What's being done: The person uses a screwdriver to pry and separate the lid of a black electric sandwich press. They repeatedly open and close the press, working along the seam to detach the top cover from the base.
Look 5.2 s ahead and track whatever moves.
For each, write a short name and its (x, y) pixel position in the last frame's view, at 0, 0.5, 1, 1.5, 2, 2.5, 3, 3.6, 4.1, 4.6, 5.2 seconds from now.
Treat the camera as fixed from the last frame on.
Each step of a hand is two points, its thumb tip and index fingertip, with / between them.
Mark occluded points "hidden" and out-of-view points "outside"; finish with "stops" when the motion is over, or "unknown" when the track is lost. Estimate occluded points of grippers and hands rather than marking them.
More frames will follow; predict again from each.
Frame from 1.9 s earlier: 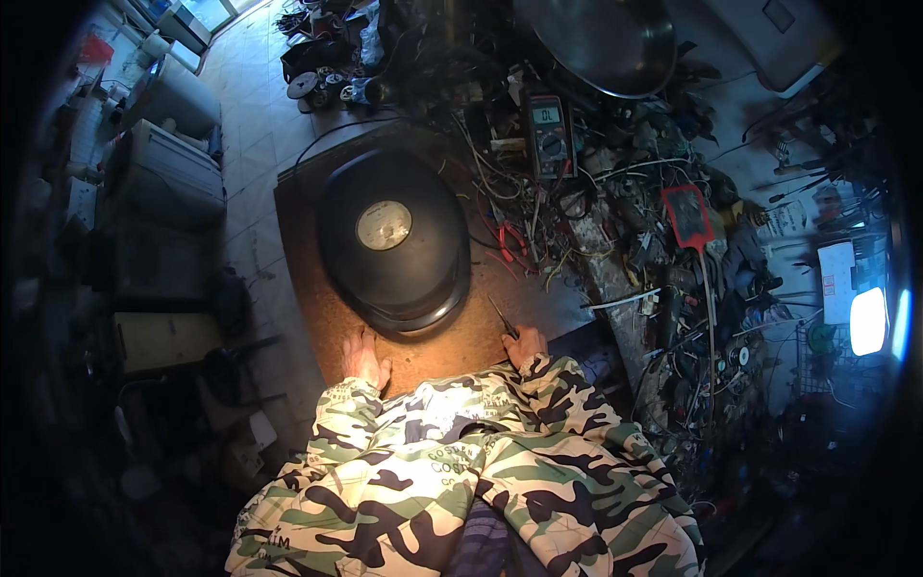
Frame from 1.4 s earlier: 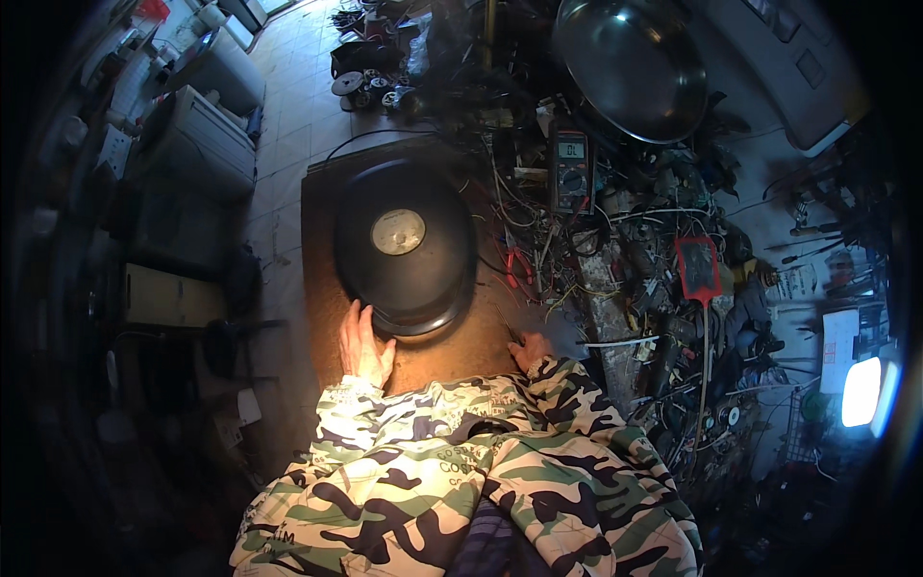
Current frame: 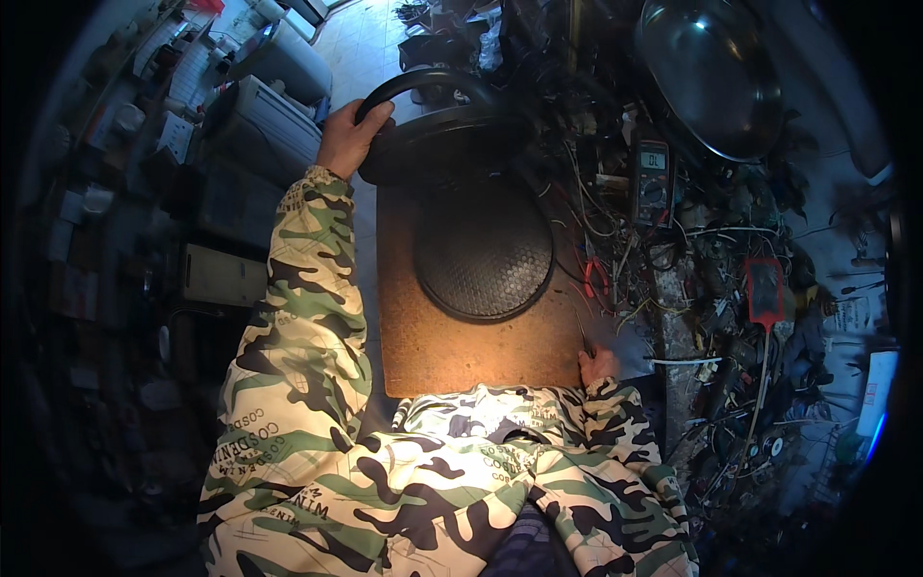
black electric sandwich press: (473, 216) (475, 198) (475, 194) (485, 199) (464, 238) (465, 234) (460, 232) (474, 280) (496, 307) stops
red-handled screwdriver: (587, 343) (593, 349) (559, 329) (549, 312) (593, 357) (458, 289) (451, 295) (588, 358) (600, 398) (592, 381) hidden
left hand: (390, 104)/(389, 120) (389, 74)/(399, 92) (387, 86)/(403, 98) (393, 95)/(403, 108) (360, 146)/(374, 162) (371, 173)/(377, 147) (356, 166)/(369, 143) (430, 316)/(434, 287) (496, 400)/(499, 394) (496, 398)/(497, 392) (495, 419)/(500, 398)
right hand: (581, 356)/(592, 346) (584, 360)/(597, 355) (549, 322)/(550, 338) (530, 309)/(529, 313) (578, 365)/(592, 360) (455, 317)/(469, 291) (449, 319)/(461, 299) (586, 367)/(582, 363) (599, 407)/(591, 409) (590, 383)/(585, 384) (586, 349)/(589, 342)

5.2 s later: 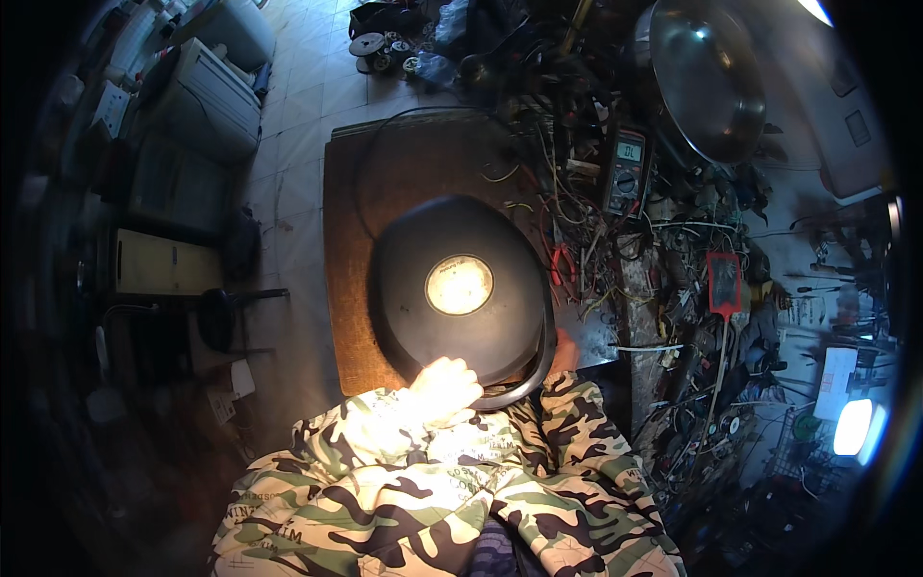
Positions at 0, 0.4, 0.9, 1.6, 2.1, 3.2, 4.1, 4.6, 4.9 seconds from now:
black electric sandwich press: (461, 299) (465, 277) (439, 232) (419, 230) (433, 232) (421, 272) (454, 299) stops
left hand: (468, 417)/(472, 396) (411, 282)/(392, 272) (374, 144)/(394, 146) (360, 133)/(378, 137) (350, 137)/(371, 143) (402, 224)/(409, 204) (474, 398)/(477, 389) (470, 398)/(475, 386) (467, 394)/(475, 385)
right hand: (547, 336)/(549, 330) (537, 315)/(549, 301) (419, 204)/(417, 206) (385, 239)/(387, 231) (386, 251)/(386, 248) (527, 184)/(548, 184) (572, 352)/(555, 356) (545, 329)/(537, 333) (525, 331)/(521, 333)

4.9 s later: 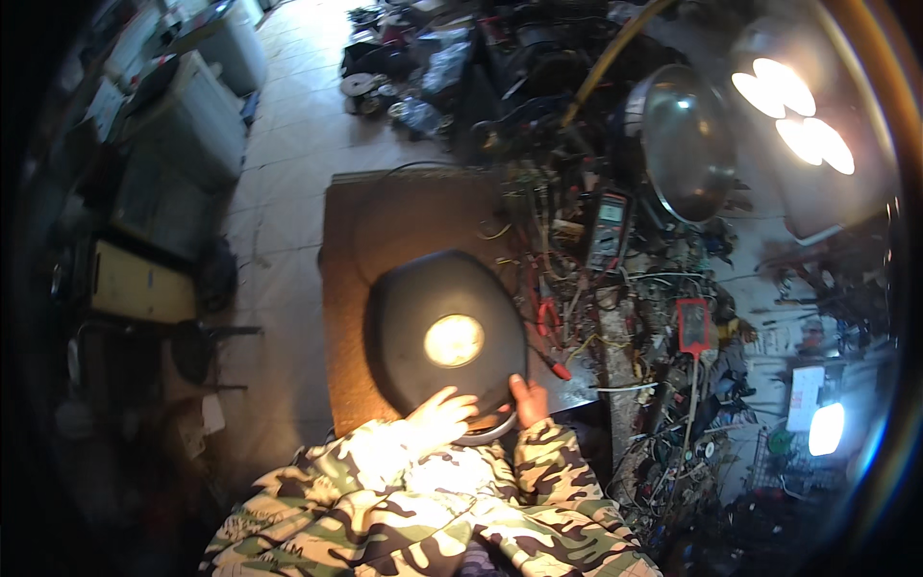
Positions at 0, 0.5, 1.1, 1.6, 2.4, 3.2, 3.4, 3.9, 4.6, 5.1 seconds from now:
black electric sandwich press: (448, 345) (391, 290) (382, 288) stops
left hand: (460, 436)/(467, 427) (342, 367)/(349, 363) (332, 400)/(319, 376) (341, 410)/(329, 395) (346, 415)/(325, 404) (350, 419)/(325, 407) (347, 417)/(327, 408) (327, 399)/(312, 384) (399, 414)/(398, 394) (468, 437)/(461, 423)
right hand: (513, 377)/(507, 379) (415, 348)/(419, 346) (471, 394)/(476, 389) (555, 344)/(560, 341) (588, 254)/(591, 246) (588, 248)/(594, 253) (583, 276)/(589, 279) (538, 403)/(542, 402) (673, 443)/(683, 448) (679, 413)/(692, 426)

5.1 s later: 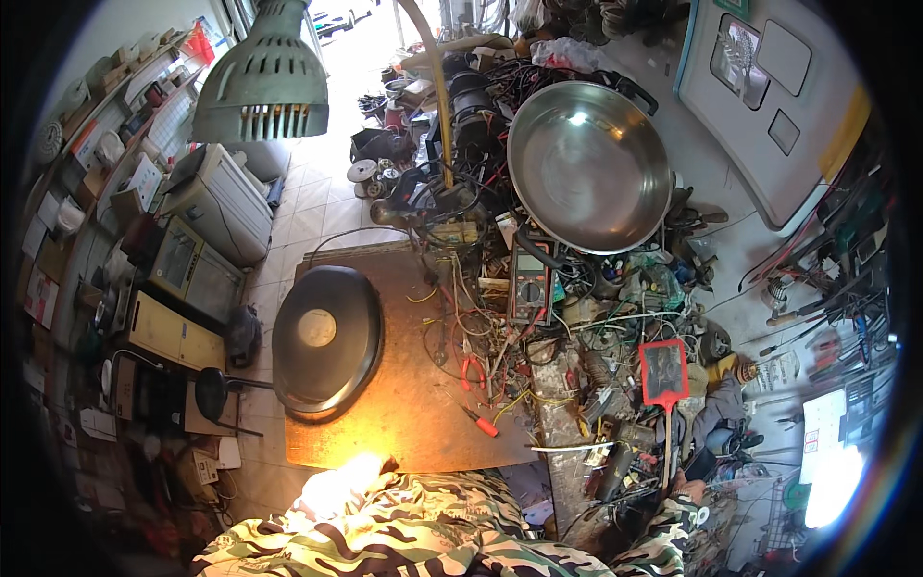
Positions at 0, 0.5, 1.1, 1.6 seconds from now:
black smartphone: (699, 466) (700, 467) (539, 436) (427, 380)
left hand: (395, 479)/(395, 466) (409, 471)/(409, 459) (385, 423)/(383, 422) (372, 426)/(368, 426)
right hand: (677, 472)/(695, 485) (686, 482)/(708, 488) (531, 459)/(543, 433) (421, 399)/(436, 369)

